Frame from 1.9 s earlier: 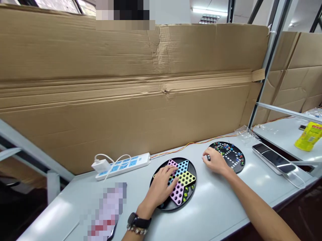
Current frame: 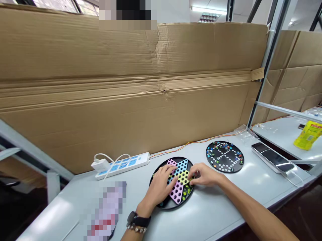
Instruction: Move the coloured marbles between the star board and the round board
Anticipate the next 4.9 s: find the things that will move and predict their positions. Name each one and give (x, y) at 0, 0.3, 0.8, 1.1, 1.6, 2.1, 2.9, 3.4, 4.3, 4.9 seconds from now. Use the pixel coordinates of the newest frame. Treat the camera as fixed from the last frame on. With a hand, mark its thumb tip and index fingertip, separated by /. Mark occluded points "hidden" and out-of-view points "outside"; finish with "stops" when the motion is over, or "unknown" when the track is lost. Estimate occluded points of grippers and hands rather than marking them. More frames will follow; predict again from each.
right hand: (189, 185)/(188, 184) (190, 171)/(190, 175) (219, 147)/(214, 147) (221, 151)/(216, 150) (216, 158)/(216, 156) (212, 159)/(208, 157) (212, 157)/(209, 154) (201, 157)/(200, 157) (212, 154)/(208, 151) (212, 152)/(208, 149)

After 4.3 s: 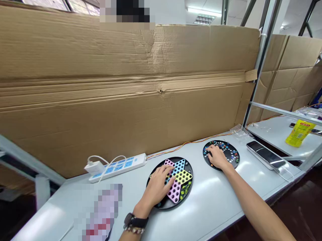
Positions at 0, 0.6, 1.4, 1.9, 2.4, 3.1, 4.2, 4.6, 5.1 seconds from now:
dark blue marble: hidden hidden hidden (210, 150) (191, 162) hidden hidden hidden hidden
dark blue marble: hidden hidden hidden hidden hidden hidden (225, 164) (201, 156) (187, 163)
right hand: (209, 154)/(205, 151) (209, 152)/(205, 149) (215, 150)/(212, 147) (210, 152)/(208, 151) (187, 165)/(187, 165) (219, 147)/(217, 145) (226, 164)/(222, 164) (199, 160)/(197, 157) (186, 165)/(183, 167)

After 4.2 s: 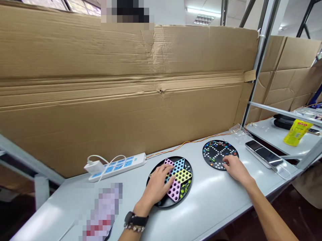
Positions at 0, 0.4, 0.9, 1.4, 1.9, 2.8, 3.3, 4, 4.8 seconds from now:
dark blue marble: (224, 163) (201, 155) (187, 163) hidden hidden hidden hidden hidden hidden
dark blue marble: hidden hidden hidden hidden hidden hidden hidden (208, 145) (183, 152)
right hand: (225, 164)/(222, 163) (199, 159)/(196, 157) (185, 165)/(183, 166) (204, 144)/(201, 144) (217, 146)/(213, 144) (218, 145)/(215, 141) (216, 145)/(213, 143) (209, 146)/(206, 145) (182, 153)/(178, 152)

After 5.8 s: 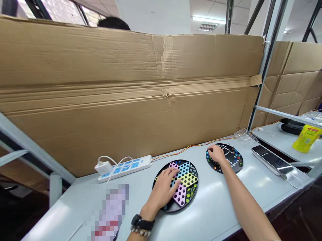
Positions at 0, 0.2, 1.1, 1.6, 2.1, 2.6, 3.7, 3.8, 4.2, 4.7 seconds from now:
dark blue marble: hidden hidden hidden (208, 162) (199, 156) (183, 162) hidden hidden hidden hidden
left hand: (178, 179)/(180, 172) (178, 179)/(180, 172) (177, 179)/(180, 173) (177, 179)/(180, 173) (178, 179)/(180, 173) (177, 179)/(180, 172) (162, 167)/(168, 164) (161, 166)/(167, 164) (161, 164)/(163, 166) (177, 164)/(182, 163)
right hand: (210, 151)/(206, 151) (209, 153)/(207, 154) (213, 168)/(212, 163) (212, 166)/(209, 163) (199, 158)/(196, 156) (185, 164)/(180, 165) (180, 168)/(177, 165) stops

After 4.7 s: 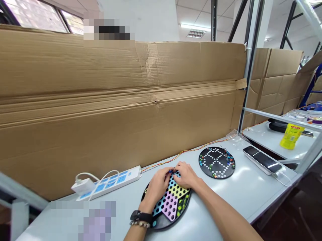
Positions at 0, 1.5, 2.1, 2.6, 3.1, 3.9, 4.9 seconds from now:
left hand: (169, 173)/(175, 171) (167, 181)/(172, 177) stops
right hand: (174, 177)/(172, 175) (225, 163)/(226, 161) (174, 168)/(172, 171) (194, 156)/(192, 157) (230, 155)/(227, 154) unknown

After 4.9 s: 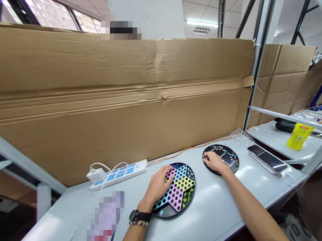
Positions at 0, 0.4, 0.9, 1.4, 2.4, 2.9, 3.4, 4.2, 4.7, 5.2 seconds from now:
light blue marble: (204, 157) (199, 158) (171, 206) (172, 213) hidden hidden hidden hidden hidden hidden
right hand: (205, 160)/(203, 161) (198, 162)/(196, 162) (168, 210)/(171, 207) (224, 152)/(222, 150) (167, 214)/(169, 212) (223, 151)/(220, 150) (216, 147)/(213, 148) (169, 209)/(173, 208) (170, 213)/(171, 217) (233, 158)/(231, 159)

